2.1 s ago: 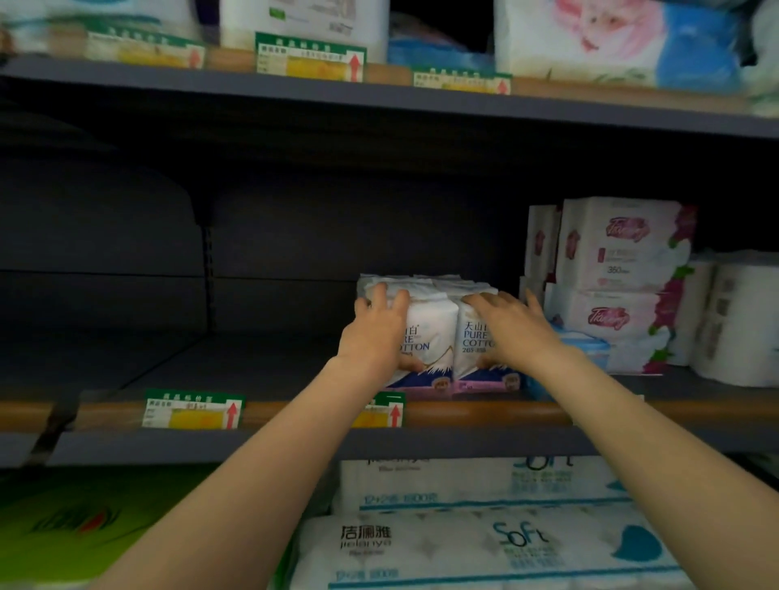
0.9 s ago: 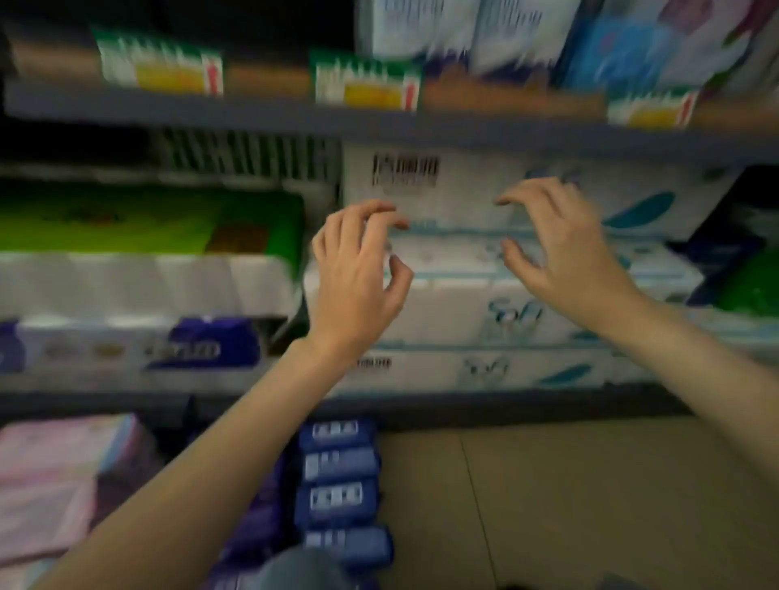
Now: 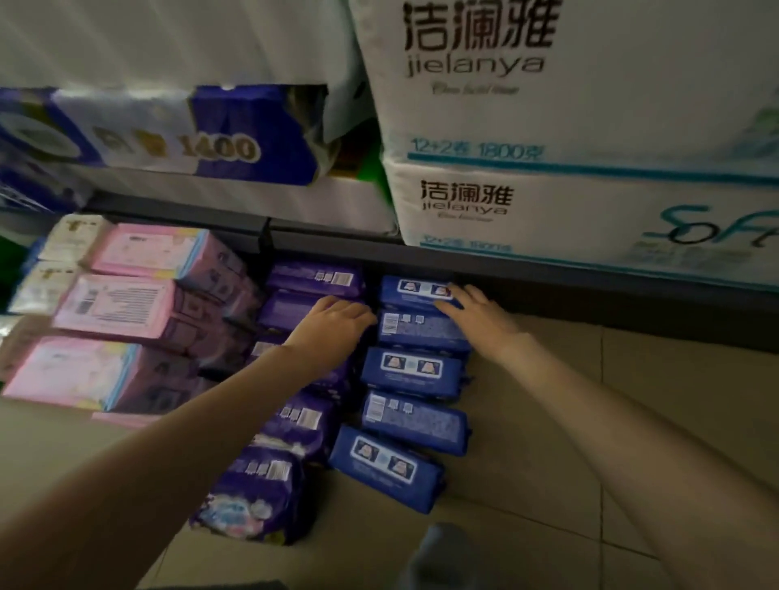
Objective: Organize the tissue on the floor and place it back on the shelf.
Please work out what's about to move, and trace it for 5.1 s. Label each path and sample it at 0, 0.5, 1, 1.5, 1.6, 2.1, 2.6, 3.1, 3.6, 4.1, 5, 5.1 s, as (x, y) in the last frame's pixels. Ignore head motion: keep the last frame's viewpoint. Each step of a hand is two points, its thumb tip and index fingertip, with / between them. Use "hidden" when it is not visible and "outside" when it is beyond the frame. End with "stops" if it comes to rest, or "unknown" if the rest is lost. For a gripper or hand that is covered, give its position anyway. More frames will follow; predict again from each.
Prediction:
blue cotton pad pack: (420, 291) (429, 302) (428, 307) (485, 346) (459, 309) hidden hidden hidden hidden hidden hidden hidden
blue cotton pad pack: (422, 331) (422, 331) (418, 343) (379, 315) (344, 276) hidden hidden hidden outside hidden hidden hidden
blue cotton pad pack: (413, 371) (413, 371) (413, 371) (413, 371) (413, 371) (413, 371) (413, 371) (413, 371) (413, 371) (413, 371) (415, 371) (441, 371)
left hand: (332, 352)/(356, 333) (404, 342)/(429, 305) (382, 338)/(399, 310) (361, 305)/(383, 287) (327, 257)/(362, 242) unknown
right hand: (471, 316)/(435, 286) (470, 315)/(445, 289) (475, 329)/(457, 298) (501, 324)/(493, 301) (496, 283)/(491, 263) unknown

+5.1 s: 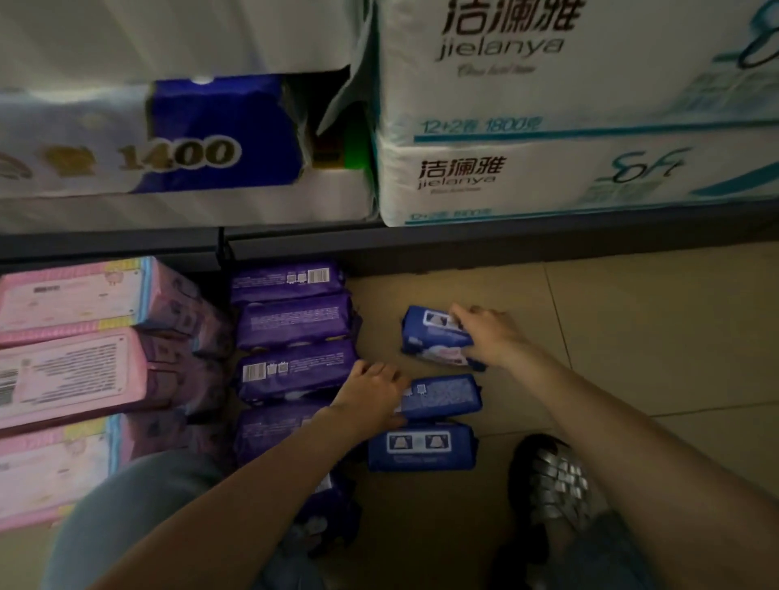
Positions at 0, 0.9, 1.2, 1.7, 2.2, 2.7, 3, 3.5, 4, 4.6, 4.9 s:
blue cotton pad pack: (421, 446) (421, 446) (421, 446) (421, 446) (421, 446) (421, 446) (421, 446) (421, 446) (420, 380) hidden hidden
left hand: (407, 411)/(407, 367) outside unknown

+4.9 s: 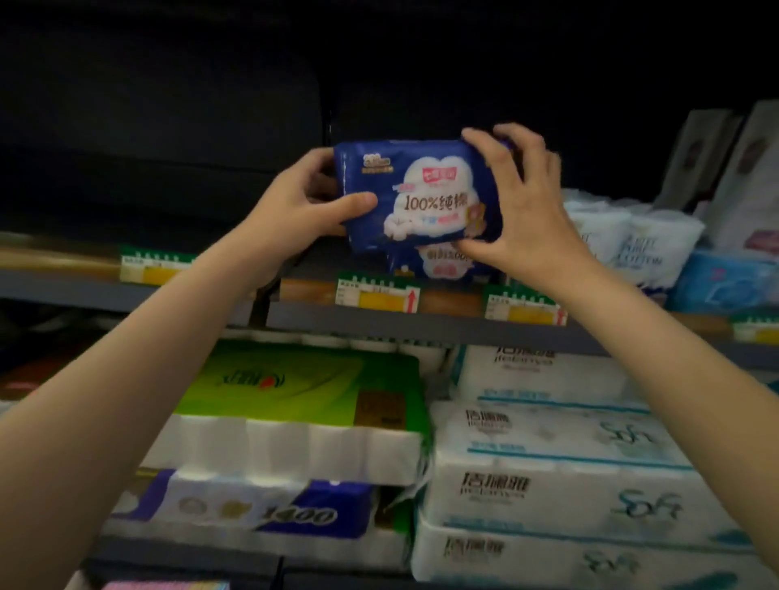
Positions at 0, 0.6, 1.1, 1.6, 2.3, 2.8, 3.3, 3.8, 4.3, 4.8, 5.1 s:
white Pure Cotton pack: (594, 241) (594, 241) (594, 241) (561, 259) (566, 253) stops
blue cotton pad pack: (420, 197) (444, 253) (456, 255) (462, 263) stops
purple pad pack: outside outside outside outside outside outside outside outside outside outside (347, 578)
left hand: (375, 195)/(360, 157) (415, 265)/(415, 205) (419, 267)/(422, 218) (427, 282)/(441, 232) (438, 281)/(434, 235) outside/(299, 582) outside outside outside outside outside/(269, 562)
right hand: (451, 232)/(473, 132) (466, 269)/(467, 220) (480, 244)/(483, 194) (535, 287)/(543, 202) (502, 392)/(521, 348) outside outside outside outside outside (364, 544)/(376, 509)

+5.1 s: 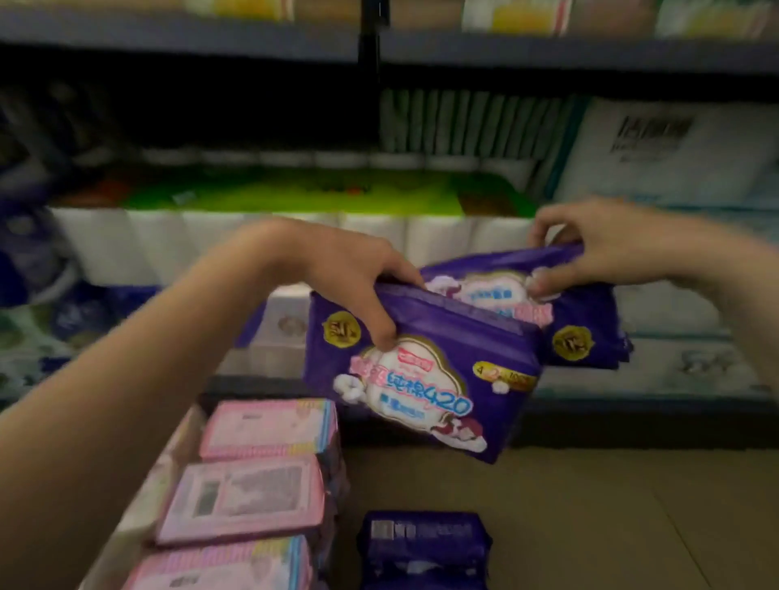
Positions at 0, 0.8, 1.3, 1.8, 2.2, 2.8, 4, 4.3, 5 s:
purple pad pack: (529, 304) outside outside hidden hidden hidden hidden hidden hidden
purple pad pack: (420, 369) outside outside outside outside (404, 1) outside stops
purple pad pack: (424, 541) (424, 541) (424, 541) (424, 541) (424, 541) (424, 541) (424, 541) (424, 541) (486, 493)
left hand: (388, 359)/(423, 319) outside outside outside (380, 10)/outside (380, 17)/outside (370, 217)/(376, 198) (407, 470)/(414, 442) outside/(427, 557)
right hand: (521, 298)/(536, 260) outside outside (447, 0)/outside outside outside (472, 153)/(461, 134) (468, 483)/(443, 457) (495, 502)/(495, 459)

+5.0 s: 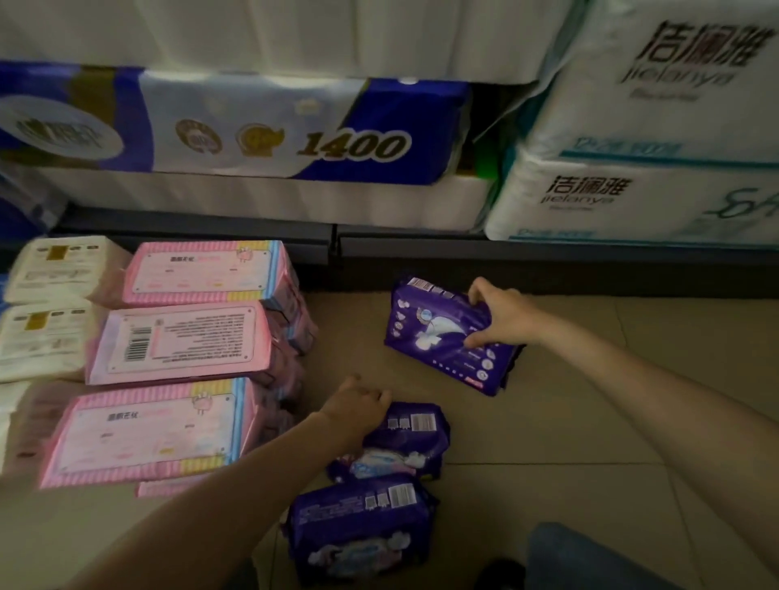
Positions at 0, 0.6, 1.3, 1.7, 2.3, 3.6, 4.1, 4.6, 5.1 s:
purple pad pack: (453, 337) (445, 129) hidden hidden hidden hidden hidden hidden hidden
purple pad pack: (392, 440) (302, 281) hidden hidden hidden hidden hidden hidden hidden
left hand: (366, 442)/(389, 387) (307, 208)/(333, 187) unknown
right hand: (462, 344)/(468, 304) (490, 164)/(493, 78) unknown

